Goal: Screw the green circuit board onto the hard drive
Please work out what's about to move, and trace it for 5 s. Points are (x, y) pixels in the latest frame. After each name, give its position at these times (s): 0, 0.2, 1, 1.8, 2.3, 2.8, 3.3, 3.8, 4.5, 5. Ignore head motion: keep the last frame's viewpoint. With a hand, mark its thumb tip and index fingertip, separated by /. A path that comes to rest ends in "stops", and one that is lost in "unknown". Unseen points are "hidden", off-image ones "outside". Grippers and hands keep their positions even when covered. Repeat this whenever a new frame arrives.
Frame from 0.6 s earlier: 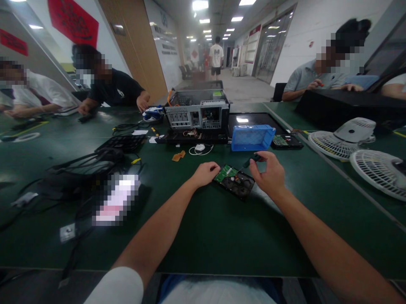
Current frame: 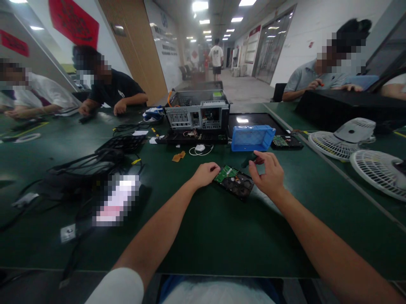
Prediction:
dark-handled screwdriver: (252, 158) (253, 159) (251, 158) (251, 159) (252, 158) (251, 159) (250, 157) (255, 160) (216, 177) (202, 187)
left hand: (219, 169)/(220, 172) (219, 169)/(220, 172) (219, 169)/(220, 172) (219, 169)/(220, 171) (213, 162)/(213, 164) (162, 167)/(149, 168) (212, 178)/(211, 169) (225, 191)/(223, 173) (220, 180)/(223, 178) (208, 181)/(209, 179)
right hand: (251, 163)/(254, 152) (249, 163)/(256, 153) (248, 164)/(256, 150) (249, 163)/(257, 154) (250, 163)/(257, 154) (249, 164)/(256, 153) (249, 164)/(255, 153) (247, 163)/(259, 151) (227, 181)/(233, 174) (227, 189)/(237, 164)

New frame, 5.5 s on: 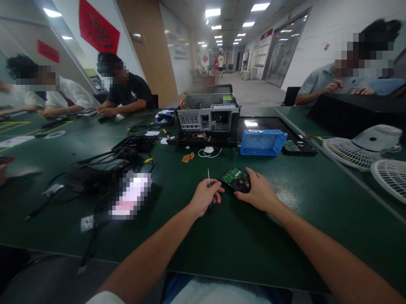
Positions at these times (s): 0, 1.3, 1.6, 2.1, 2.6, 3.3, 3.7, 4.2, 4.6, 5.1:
black hard drive: (237, 182) (237, 184) (259, 171) (321, 177) (318, 172) (317, 173) (317, 173) (262, 187) (251, 192) (236, 194)
green circuit board: (233, 176) (230, 168) (253, 158) (311, 165) (305, 162) (287, 169) stops
dark-handled screwdriver: (209, 185) (207, 184) (207, 184) (212, 185) (213, 187) (214, 187) (214, 188) (213, 189) (216, 192) (207, 183)
left hand: (221, 182)/(219, 182) (217, 174)/(218, 179) (219, 183)/(218, 179) (220, 185)/(223, 183) (222, 188)/(225, 186) (223, 187)/(226, 185) (224, 187)/(226, 186) (224, 189)/(225, 190) (228, 191)/(228, 192) (217, 182)/(217, 183)
right hand: (237, 191)/(246, 168) (248, 169)/(229, 176) (271, 158)/(253, 163) (327, 164)/(315, 168) (313, 160)/(311, 166) unknown

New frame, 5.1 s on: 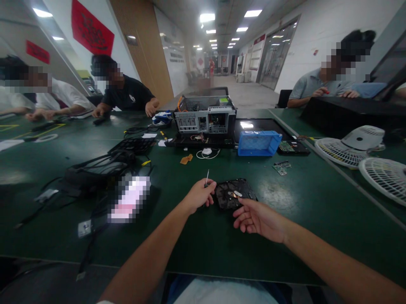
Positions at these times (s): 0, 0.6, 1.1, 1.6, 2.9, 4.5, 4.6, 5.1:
green circuit board: (282, 168) (282, 168) hidden hidden (282, 165) (301, 171) (302, 171) (289, 170)
dark-handled screwdriver: (206, 184) (205, 183) (205, 183) (205, 183) (205, 184) (215, 194) (216, 196) (213, 191)
left hand: (215, 182)/(215, 184) (213, 182)/(213, 181) (213, 182)/(213, 181) (213, 182)/(214, 182) (214, 183)/(214, 182) (229, 215)/(218, 177) (229, 219)/(220, 177) (225, 207)/(217, 174)
right hand: (239, 199)/(239, 215) (256, 166)/(248, 160) (270, 169)/(270, 169) unknown

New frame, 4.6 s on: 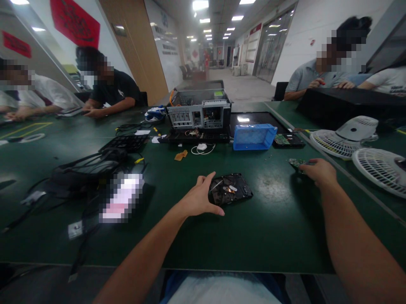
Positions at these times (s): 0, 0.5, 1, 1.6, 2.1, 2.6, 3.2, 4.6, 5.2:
black hard drive: (230, 189) (229, 186) (229, 184) (229, 186) (229, 185) (228, 185) (225, 184) stops
green circuit board: (297, 164) (283, 163) (281, 164) (279, 167) (278, 167) (276, 163) (274, 158) (266, 162) (243, 173)
dark-handled screwdriver: (211, 191) (208, 187) (202, 179) (200, 179) (201, 180) (208, 187) (205, 183) stops
left hand: (224, 213)/(214, 172) (219, 202)/(211, 169) (214, 181)/(209, 172) (209, 177)/(207, 182) (214, 180)/(208, 183) (220, 201)/(214, 171) (215, 193)/(214, 171) (215, 184)/(212, 172) (215, 179)/(213, 183)
right hand: (297, 167)/(308, 164) (288, 164)/(293, 160) unknown

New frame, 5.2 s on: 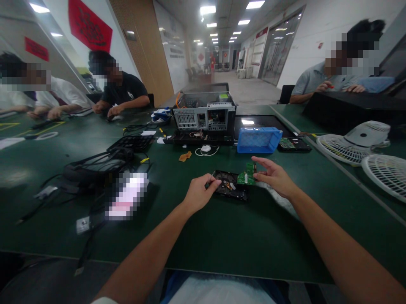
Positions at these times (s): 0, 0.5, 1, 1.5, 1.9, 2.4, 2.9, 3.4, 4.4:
green circuit board: (247, 176) (244, 183) (241, 186) (241, 186) (241, 187) stops
dark-handled screwdriver: (209, 184) (214, 189) (214, 190) (222, 205) (222, 204) stops
left hand: (219, 181)/(217, 185) (222, 187)/(226, 185) (223, 188)/(227, 185) (232, 210)/(237, 191) (232, 209)/(236, 192) (232, 208)/(236, 192) (231, 207)/(235, 193) (231, 207)/(236, 192) (232, 202)/(235, 193)
right hand: (255, 176)/(253, 158) (250, 182)/(246, 168) (248, 184)/(244, 171) (247, 186)/(243, 172) (246, 184)/(244, 174) (246, 183)/(244, 175) stops

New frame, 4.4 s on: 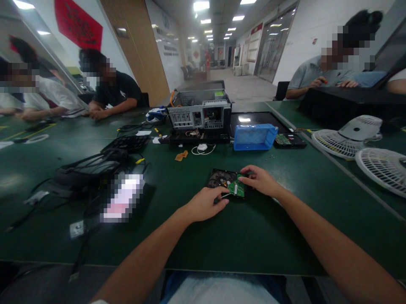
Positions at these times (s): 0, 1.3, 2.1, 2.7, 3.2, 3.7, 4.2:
dark-handled screwdriver: (217, 200) (271, 160) (269, 164) (258, 167) (248, 172) (250, 173) (256, 165)
left hand: (228, 201)/(231, 191) (230, 193)/(236, 186) (237, 207)/(244, 200) (237, 208)/(242, 191) stops
right hand: (241, 178)/(242, 173) (263, 164)/(261, 162) (267, 164)/(267, 163) (252, 167)/(252, 168) (242, 174)/(242, 175) (242, 174)/(242, 175) (250, 170)/(251, 162)

